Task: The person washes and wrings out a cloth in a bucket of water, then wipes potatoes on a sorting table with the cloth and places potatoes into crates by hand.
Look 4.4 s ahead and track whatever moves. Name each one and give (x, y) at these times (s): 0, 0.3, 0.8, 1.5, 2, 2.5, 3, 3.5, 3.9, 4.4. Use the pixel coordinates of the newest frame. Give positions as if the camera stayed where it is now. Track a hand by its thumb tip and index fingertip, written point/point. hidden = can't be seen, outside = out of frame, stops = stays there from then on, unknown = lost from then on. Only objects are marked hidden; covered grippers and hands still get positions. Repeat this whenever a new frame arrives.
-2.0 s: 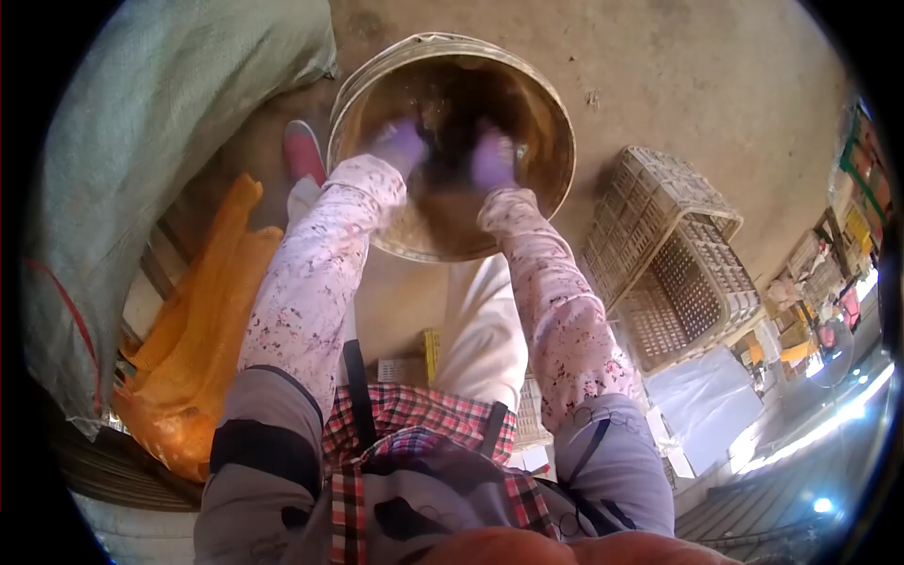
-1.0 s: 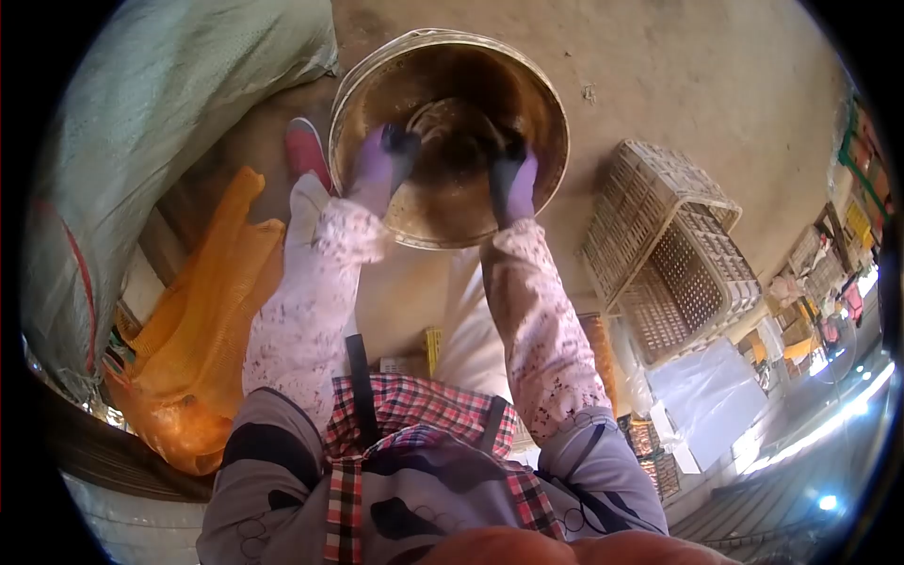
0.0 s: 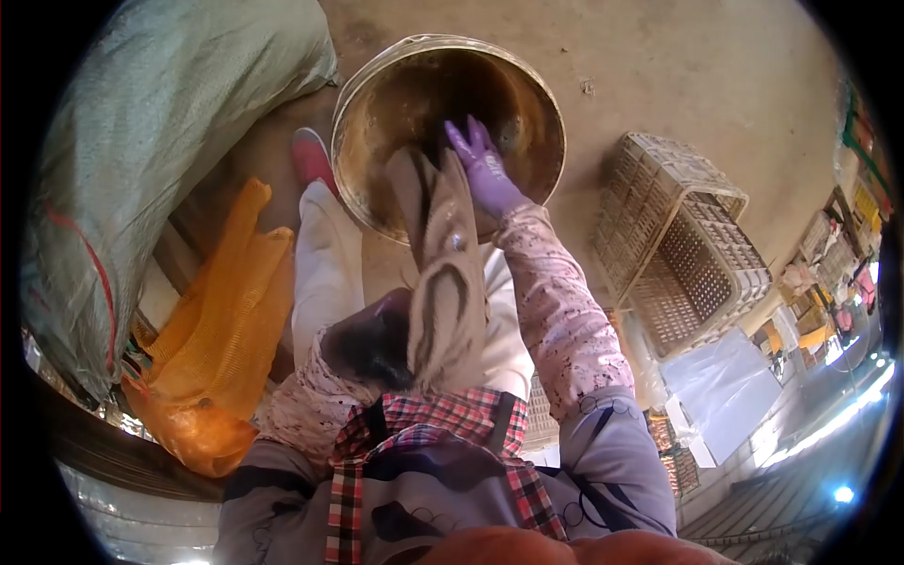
brown cloth: (442, 261) (392, 176) (450, 120) (427, 158) (429, 156) (448, 118) (425, 147) (409, 159) (407, 160) (427, 134)
left hand: (399, 313)/(419, 299) (380, 187)/(398, 173) (387, 152)/(399, 141) (415, 141)/(437, 145) (410, 177)/(423, 171) (373, 156)/(378, 149) (401, 132)/(408, 141) (389, 141)/(387, 140) (382, 148)/(382, 144) (367, 158)/(363, 146)
right hand: (463, 164)/(444, 131) (472, 178)/(460, 176) (451, 145)/(456, 143) (417, 208)/(430, 171) (450, 172)/(454, 167) (460, 138)/(465, 136) (434, 179)/(437, 167) (432, 205)/(476, 171) (431, 174)/(432, 170) (453, 151)/(458, 148)

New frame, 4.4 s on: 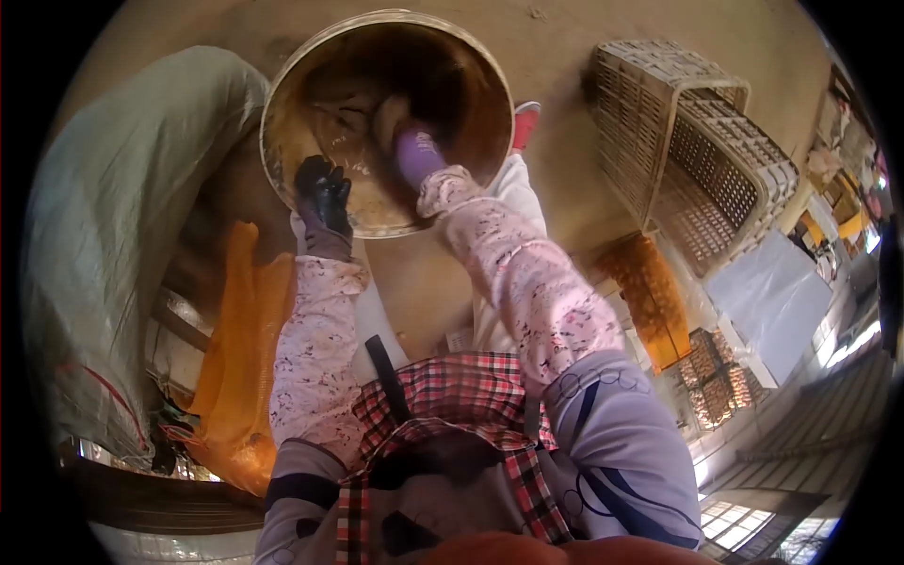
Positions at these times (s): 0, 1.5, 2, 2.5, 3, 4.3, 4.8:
brown cloth: (370, 120) (367, 156) (393, 107) (398, 110) (376, 180) (387, 122) (389, 109)
left hand: (315, 170)/(312, 157) (360, 182)/(363, 166) (330, 154)/(338, 142) (345, 160)/(353, 151) (335, 153)/(355, 132) (325, 159)/(328, 144) (334, 149)/(344, 143)
right hand: (401, 127)/(408, 121) (400, 169)/(390, 156) (416, 133)/(421, 109) (409, 124)/(413, 107) (409, 204)/(405, 162) (420, 119)/(431, 114) (407, 136)/(409, 106)

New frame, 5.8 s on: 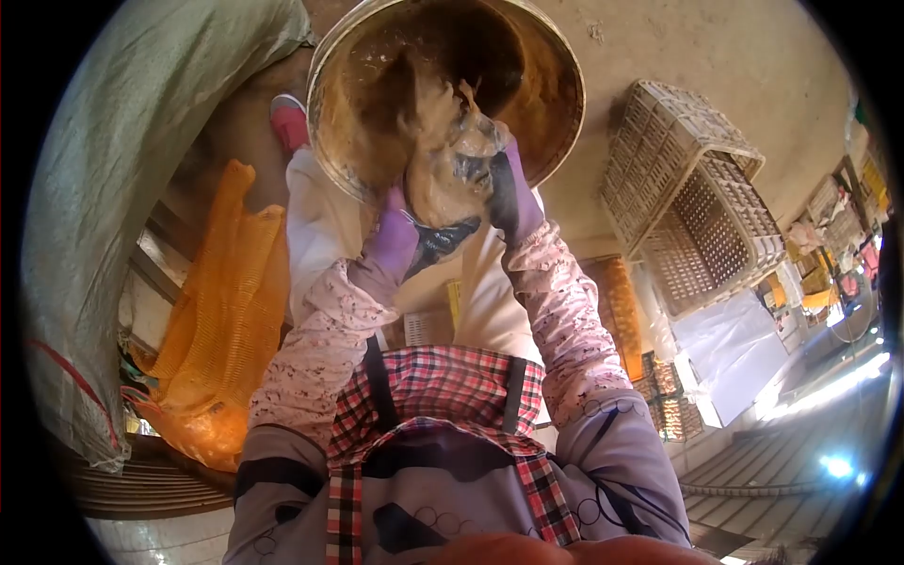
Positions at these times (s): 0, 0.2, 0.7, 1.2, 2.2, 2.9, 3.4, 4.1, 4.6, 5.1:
brown cloth: (442, 155) (432, 140) (439, 72) (446, 91) (446, 156) (432, 108) (420, 85) (448, 133) (441, 171) (468, 163)
left hand: (400, 168)/(429, 157) (403, 175)/(425, 165) (361, 116)/(369, 106) (372, 121)/(379, 113) (409, 184)/(440, 177) (429, 165)/(434, 153) (365, 129)/(380, 113) (371, 111)/(393, 114) (396, 179)/(427, 164) (443, 202)/(454, 192)
right hand: (464, 154)/(466, 119) (432, 160)/(451, 112) (473, 112)/(486, 102) (451, 99)/(467, 93) (477, 152)/(454, 119) (418, 151)/(445, 110) (454, 97)/(457, 92) (465, 185)/(466, 131) (513, 149)/(505, 120) (493, 162)/(489, 133)

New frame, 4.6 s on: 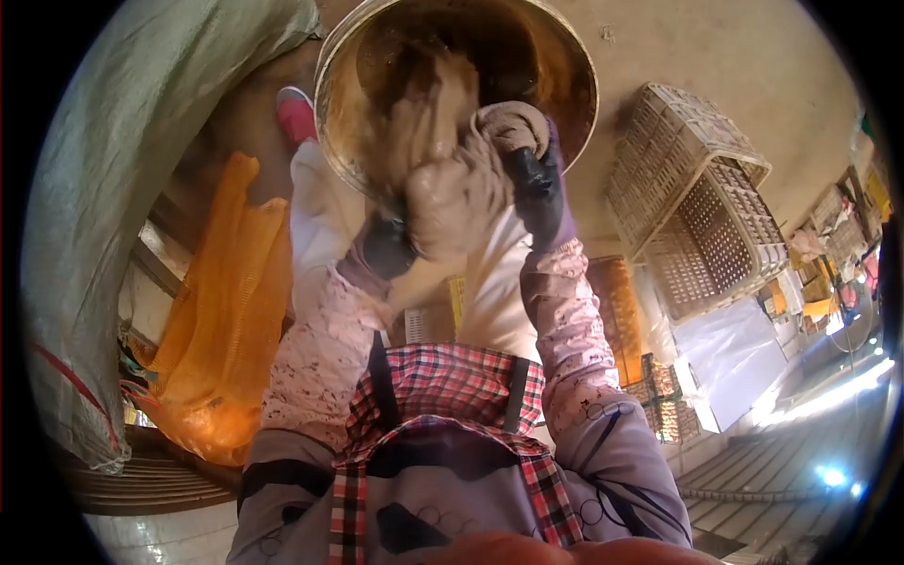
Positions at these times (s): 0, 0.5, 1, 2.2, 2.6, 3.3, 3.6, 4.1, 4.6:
brown cloth: (452, 169) (479, 162) (463, 119) (447, 129) (431, 162) (441, 140) (435, 306) (546, 253) (578, 323)
left hand: (405, 176)/(437, 161) (452, 201)/(462, 190) (468, 188)/(467, 177) (377, 138)/(409, 136) (368, 158)/(395, 148) (384, 155)/(429, 164) (385, 185)/(442, 177) (412, 240)/(451, 212) (539, 335)/(600, 298)
right hand: (526, 150)/(518, 120) (506, 162)/(501, 132) (448, 146)/(477, 102) (457, 202)/(467, 156) (449, 206)/(481, 152) (471, 189)/(468, 179) (476, 454)/(483, 431) (664, 307)/(659, 289) (656, 270)/(608, 243)

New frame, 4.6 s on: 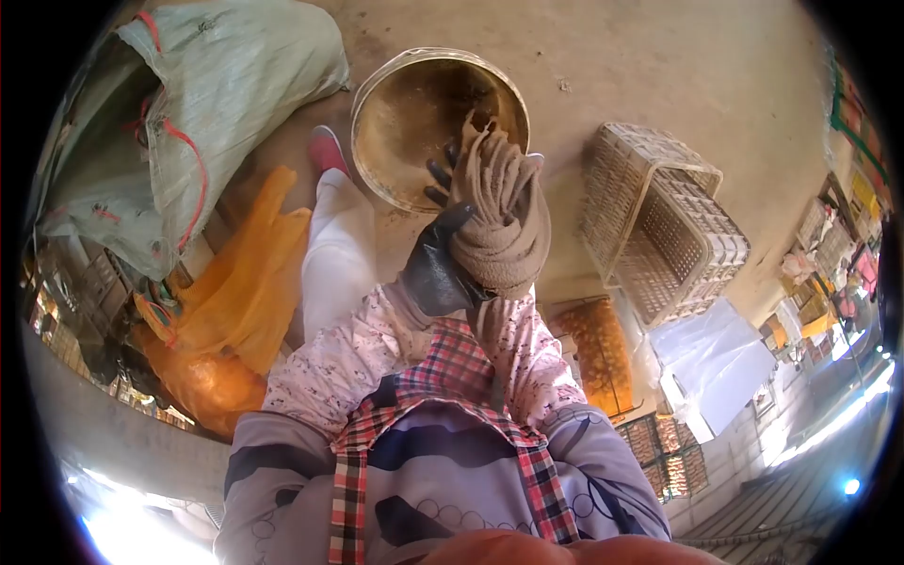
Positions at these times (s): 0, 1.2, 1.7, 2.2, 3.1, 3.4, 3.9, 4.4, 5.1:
brown cloth: (497, 212) (435, 151) (451, 208) (443, 213) (436, 189) (447, 195) (458, 226) (433, 209) (464, 260)
left hand: (469, 206)/(513, 204) (448, 222)/(451, 202) (411, 179)/(435, 185) (381, 186)/(416, 183) (467, 295)/(485, 279) (480, 283)/(496, 274) (465, 239)/(480, 190) (393, 170)/(407, 150) (513, 357)/(516, 338)
right hand: (545, 185)/(500, 160) (436, 148)/(444, 132) (484, 136)/(457, 138) (482, 187)/(475, 154) (441, 197)/(427, 194) (439, 205)/(437, 202) (461, 199)/(443, 183) (474, 188)/(467, 165) (460, 234)/(450, 209)

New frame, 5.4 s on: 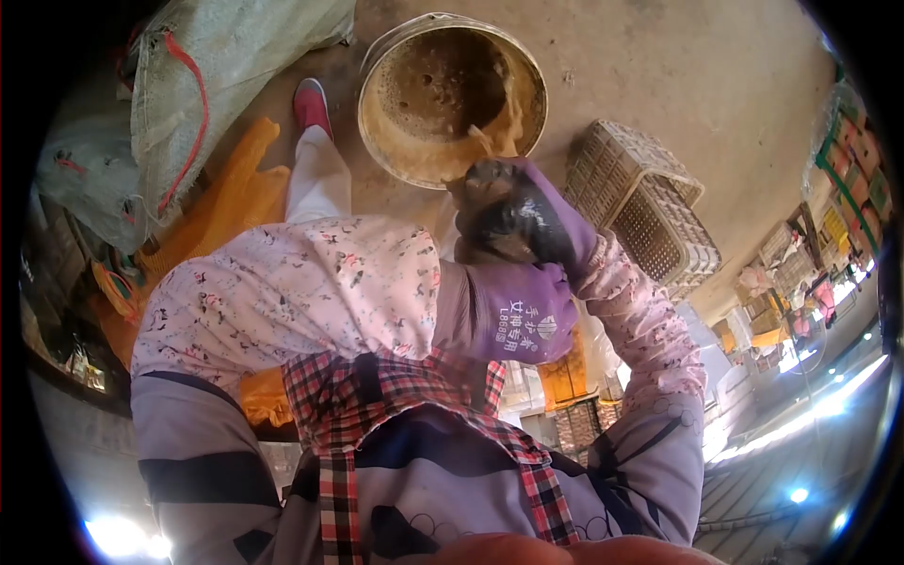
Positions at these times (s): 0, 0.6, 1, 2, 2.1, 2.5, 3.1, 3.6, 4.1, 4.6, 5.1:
brown cloth: (492, 240) (485, 188) (507, 197) (483, 276) (480, 279) (465, 263) (461, 225) (481, 259) (500, 411) (550, 558) outside
left hand: (540, 339)/(545, 322) (507, 288)/(520, 277) (522, 215)/(521, 124) (513, 377)/(515, 360) (514, 371)/(515, 358) (510, 335)/(504, 328) (497, 305)/(505, 294) (504, 216)/(487, 133) (422, 412)/(485, 341) outside outside
right hand: (476, 222)/(467, 207) (471, 171)/(449, 151) (523, 177)/(494, 161) (483, 241)/(465, 239) (475, 246)/(456, 244) (443, 230)/(437, 227) (443, 206)/(433, 200) (498, 263)/(480, 237) (574, 407)/(577, 371) outside/(591, 557) outside

